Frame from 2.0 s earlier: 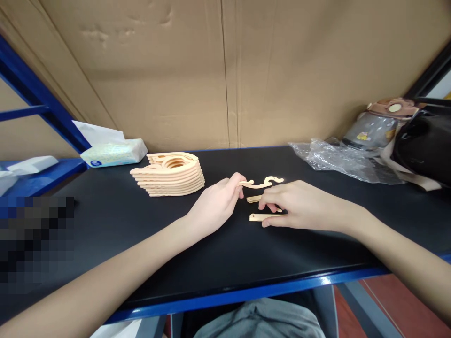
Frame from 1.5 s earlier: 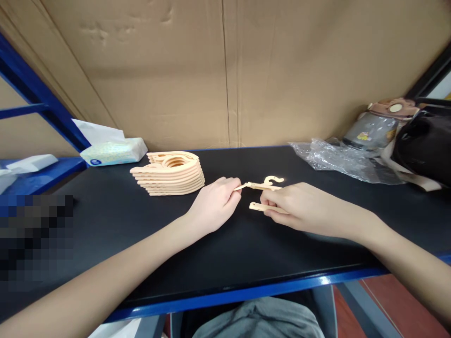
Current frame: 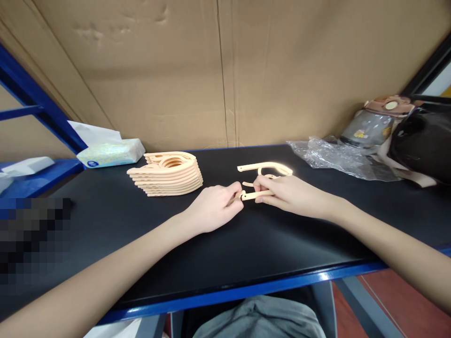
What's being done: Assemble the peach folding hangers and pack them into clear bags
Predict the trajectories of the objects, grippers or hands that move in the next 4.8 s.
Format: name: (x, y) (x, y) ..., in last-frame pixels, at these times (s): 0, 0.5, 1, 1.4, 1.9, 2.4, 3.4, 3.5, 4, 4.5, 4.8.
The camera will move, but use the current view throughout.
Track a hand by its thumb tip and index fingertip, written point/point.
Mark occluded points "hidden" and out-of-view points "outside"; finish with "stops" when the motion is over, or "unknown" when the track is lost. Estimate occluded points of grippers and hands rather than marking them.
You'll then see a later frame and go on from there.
peach folding hanger frame: (271, 180) (270, 179) (270, 180) (270, 181) (270, 183) (270, 186) (270, 183) (270, 183) (270, 184) (268, 187) (267, 188)
left hand: (238, 199)/(234, 204) (250, 203)/(233, 205) (248, 202)/(235, 206) (248, 203)/(235, 204) (247, 206)/(236, 202) stops
right hand: (257, 198)/(260, 197) (255, 199)/(256, 204) (254, 200)/(256, 205) (256, 201)/(255, 209) (256, 203)/(254, 212) (255, 207)/(253, 213) (256, 205)/(254, 211) (256, 204)/(254, 210) (256, 205)/(256, 211) (257, 207)/(249, 210) (255, 208)/(252, 212)

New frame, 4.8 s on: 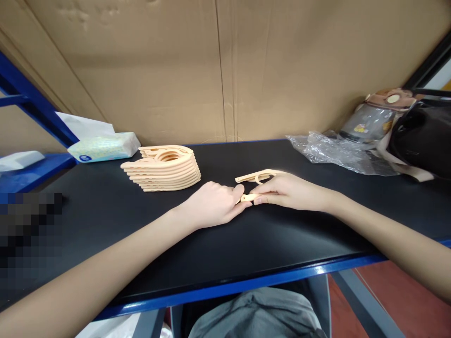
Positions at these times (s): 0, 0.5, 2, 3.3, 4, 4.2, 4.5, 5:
small peach hanger clip: hidden hidden hidden (243, 175) (252, 193) (254, 197) (249, 199) (241, 186)
left hand: (248, 203)/(234, 199) (252, 215)/(234, 203) (252, 208)/(236, 207) (236, 190)/(247, 185) (252, 203)/(252, 191) (252, 211)/(254, 194) (250, 207)/(253, 202) (244, 194)/(244, 183)
right hand: (255, 203)/(251, 207) (255, 204)/(251, 207) (264, 180)/(263, 186) (274, 169)/(266, 175) (270, 169)/(265, 174) (271, 168)/(264, 172) (269, 170)/(265, 174) (262, 184)/(256, 186)

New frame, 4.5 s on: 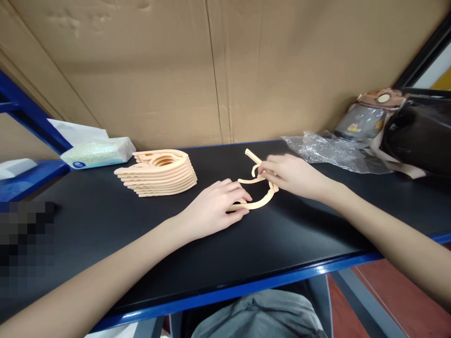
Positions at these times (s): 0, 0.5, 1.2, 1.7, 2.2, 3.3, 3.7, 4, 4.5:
peach folding hanger frame: (262, 185) (255, 189) (246, 198) (235, 202) (233, 197) (232, 196) (231, 196) stops
small peach hanger clip: (245, 202) (237, 189) (235, 187) stops
small peach hanger clip: (254, 180) (254, 180) (254, 180) (254, 180) (254, 180) (258, 179) (265, 177) (264, 178) (259, 176)
left hand: (246, 210)/(250, 205) (240, 197)/(240, 186) (237, 191)/(234, 184) (232, 194)/(236, 185) (228, 191)/(234, 185) (225, 185)/(232, 184) stops
right hand: (265, 172)/(261, 176) (258, 186)/(252, 188) (247, 198)/(251, 200) (245, 214)/(247, 208) (253, 196)/(249, 188) (266, 175)/(263, 171) (274, 175)/(277, 170) (266, 177)/(271, 181) (255, 204)/(255, 206)

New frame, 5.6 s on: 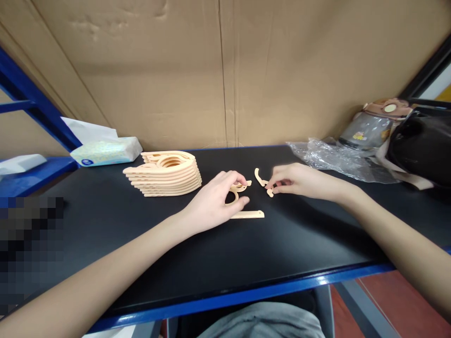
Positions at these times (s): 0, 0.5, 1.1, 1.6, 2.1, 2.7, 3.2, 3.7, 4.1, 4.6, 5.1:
peach folding hanger frame: (233, 201) (235, 203) (239, 192) (240, 188) (240, 189) (241, 186) (241, 188) (241, 189) stops
left hand: (247, 199)/(247, 189) (246, 218)/(245, 210) (248, 197)/(242, 202) (248, 194)/(241, 200) (249, 198)/(253, 199) (248, 196)/(256, 189) (247, 198)/(257, 190) (246, 199)/(256, 190) (246, 199)/(256, 190) (246, 198)/(255, 191) (246, 200)/(253, 196)
right hand: (271, 192)/(270, 195) (259, 193)/(267, 192) (261, 179)/(268, 185) (261, 183)/(264, 191) (257, 192)/(272, 197) (257, 188)/(271, 196) (256, 190)/(271, 194) (255, 191)/(265, 193) (258, 190)/(266, 193) (255, 189)/(268, 194) (256, 193)/(266, 195)

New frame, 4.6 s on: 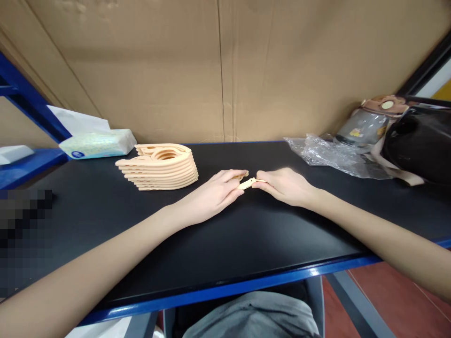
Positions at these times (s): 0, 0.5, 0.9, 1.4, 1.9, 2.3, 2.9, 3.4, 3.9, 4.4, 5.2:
peach folding hanger frame: (237, 183) (237, 186) (238, 185) (237, 185) (238, 185) (231, 184) (230, 187) stops
small peach hanger clip: (259, 180) (259, 184) hidden hidden hidden hidden (256, 181) (252, 188) (248, 187) (247, 200) (247, 196)
left hand: (243, 192)/(251, 185) (243, 194)/(250, 191) (243, 194)/(252, 189) (242, 194)/(249, 193) (243, 194)/(249, 193) (243, 193)/(236, 195) (235, 185)/(233, 184) (231, 186)/(233, 177) (232, 181)/(232, 174) (231, 182)/(232, 171) (234, 184)/(234, 172)
right hand: (251, 183)/(265, 189) (252, 187)/(262, 190) (254, 188)/(262, 185) (254, 189)/(262, 188) (253, 192)/(261, 188) (253, 191)/(265, 195) (262, 195)/(258, 199) (255, 208)/(265, 205) (253, 208)/(248, 200) (255, 215)/(239, 207) (253, 207)/(241, 200)

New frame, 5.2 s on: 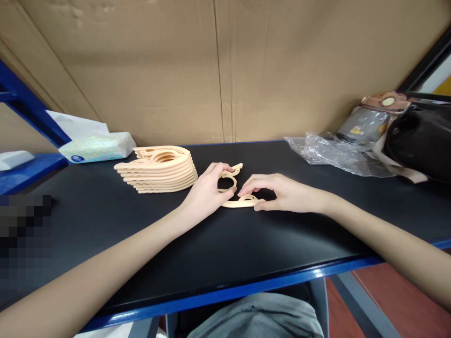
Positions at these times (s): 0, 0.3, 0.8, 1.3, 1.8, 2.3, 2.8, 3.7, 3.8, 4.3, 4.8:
peach folding hanger frame: (230, 190) (232, 189) (234, 187) (250, 197) (255, 197) (255, 191) (248, 177) (248, 181) (248, 181) (249, 164) (146, 137)
small peach hanger clip: (236, 172) (239, 174) (241, 178) (241, 185) (243, 189) (243, 184) (235, 170) (234, 174) (235, 175) hidden hidden
small peach hanger clip: (247, 197) (249, 192) (252, 190) (256, 187) (242, 202) (243, 198) (237, 184) (235, 190) (235, 191) (233, 174) (133, 144)
left hand: (234, 186)/(234, 173) (237, 190)/(236, 177) (239, 189)/(238, 180) (231, 191)/(240, 177) (245, 215)/(248, 177) (246, 210)/(250, 173) (239, 193)/(245, 160) (244, 200)/(247, 164) (244, 201)/(247, 164) (244, 185)/(247, 147) (147, 152)/(153, 124)
right hand: (254, 208)/(242, 201) (255, 196)/(243, 196) (252, 191)/(244, 194) (264, 176)/(255, 174) (253, 187)/(246, 189) (259, 169)/(260, 176) (259, 170)/(265, 179) (257, 175)/(264, 183) (257, 175)/(262, 183) (274, 141)/(264, 171) (259, 184)/(255, 176)

